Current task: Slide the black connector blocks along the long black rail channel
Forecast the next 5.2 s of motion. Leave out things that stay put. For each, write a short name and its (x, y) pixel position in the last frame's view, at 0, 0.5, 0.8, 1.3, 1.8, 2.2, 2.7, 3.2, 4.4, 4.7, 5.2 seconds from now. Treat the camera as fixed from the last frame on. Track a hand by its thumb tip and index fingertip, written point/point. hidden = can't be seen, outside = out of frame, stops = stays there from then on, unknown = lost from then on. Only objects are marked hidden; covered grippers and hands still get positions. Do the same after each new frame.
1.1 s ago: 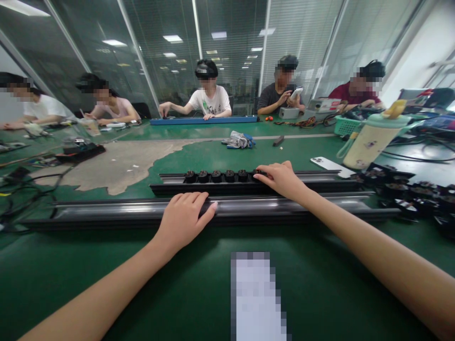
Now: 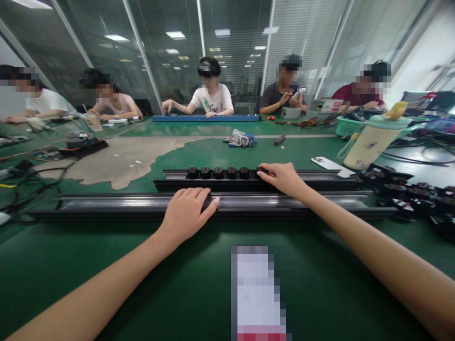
round black connector block: (262, 172) (263, 172) (264, 172) (265, 171) (267, 172) (268, 171) (268, 171) (270, 171) (273, 172) stops
right hand: (259, 173)/(259, 171) (259, 173)/(260, 171) (260, 173)/(262, 172) (261, 173)/(261, 172) (263, 173)/(264, 171) (263, 174)/(265, 170) (262, 175)/(265, 171) (265, 175)/(267, 170) (266, 174)/(270, 172) stops

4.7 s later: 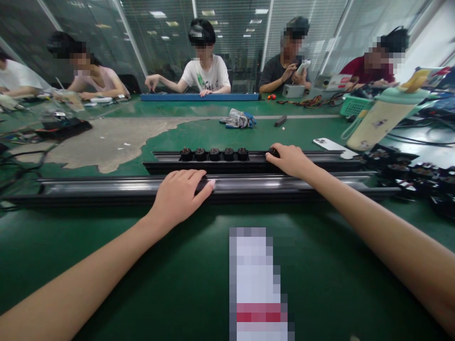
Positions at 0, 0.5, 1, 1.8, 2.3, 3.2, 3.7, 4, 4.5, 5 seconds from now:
round black connector block: (274, 152) (275, 152) (275, 152) (276, 152) (278, 151) (281, 151) stops
right hand: (266, 155)/(271, 155) (266, 154)/(270, 154) (266, 154)/(270, 153) (269, 154)/(272, 153) (270, 154)/(273, 153) (272, 152)/(276, 152) (272, 152)/(277, 151) stops

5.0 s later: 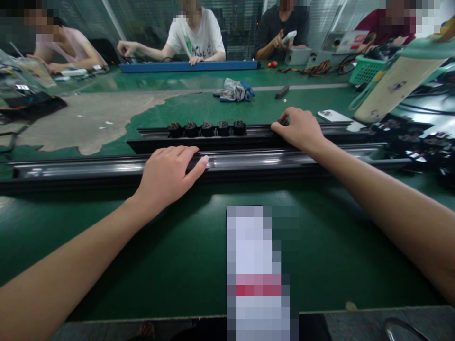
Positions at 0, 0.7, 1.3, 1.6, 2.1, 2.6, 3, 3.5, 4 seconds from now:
right hand: (273, 125)/(279, 124) (271, 124)/(285, 108) (272, 125)/(287, 111) (272, 124)/(287, 111) (273, 124)/(287, 111) (273, 123)/(287, 110) (273, 122)/(287, 109) (273, 125)/(282, 127) (279, 128)/(284, 125)

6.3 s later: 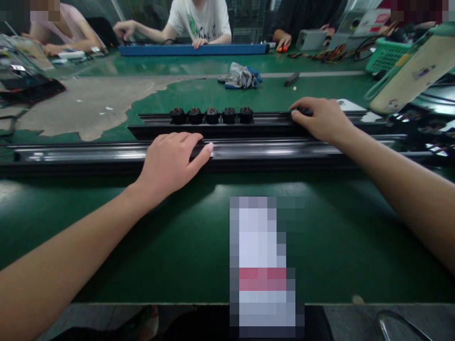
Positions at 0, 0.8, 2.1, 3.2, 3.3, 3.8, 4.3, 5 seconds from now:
round black connector block: (304, 113) (309, 110) (309, 110) (311, 110) (312, 109) (314, 110) stops
right hand: (293, 113)/(290, 110) (297, 113)/(300, 111) (297, 114)/(301, 113) stops

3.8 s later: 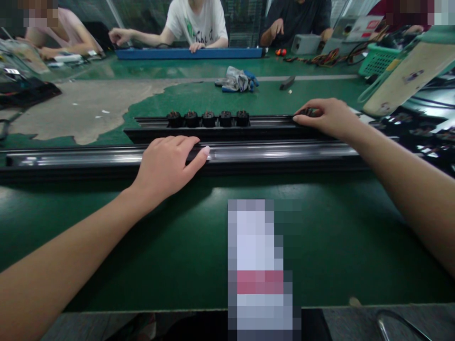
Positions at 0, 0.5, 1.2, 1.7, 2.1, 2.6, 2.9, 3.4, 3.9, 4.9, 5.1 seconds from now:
round black connector block: (310, 114) (311, 114) (312, 114) (314, 113) (314, 113) (315, 113) (315, 113) (316, 113) (317, 113) (321, 112) (321, 112)
right hand: (296, 119)/(298, 117) (294, 119)/(297, 117) (297, 118)/(298, 118) (299, 118)/(302, 117) (300, 117)/(304, 113) (302, 117)/(307, 114) (302, 117)/(309, 113) (304, 117)/(311, 112) (305, 116)/(312, 113) (307, 115)/(318, 113) (308, 115)/(317, 114)

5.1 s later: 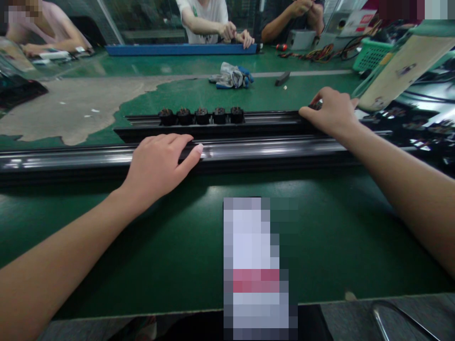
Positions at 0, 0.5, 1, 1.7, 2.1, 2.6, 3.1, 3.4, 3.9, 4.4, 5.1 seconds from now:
round black connector block: (315, 108) (316, 108) (317, 107) (317, 107) (319, 107) (319, 108) (321, 108) (322, 108) (325, 107) (329, 106) (333, 106)

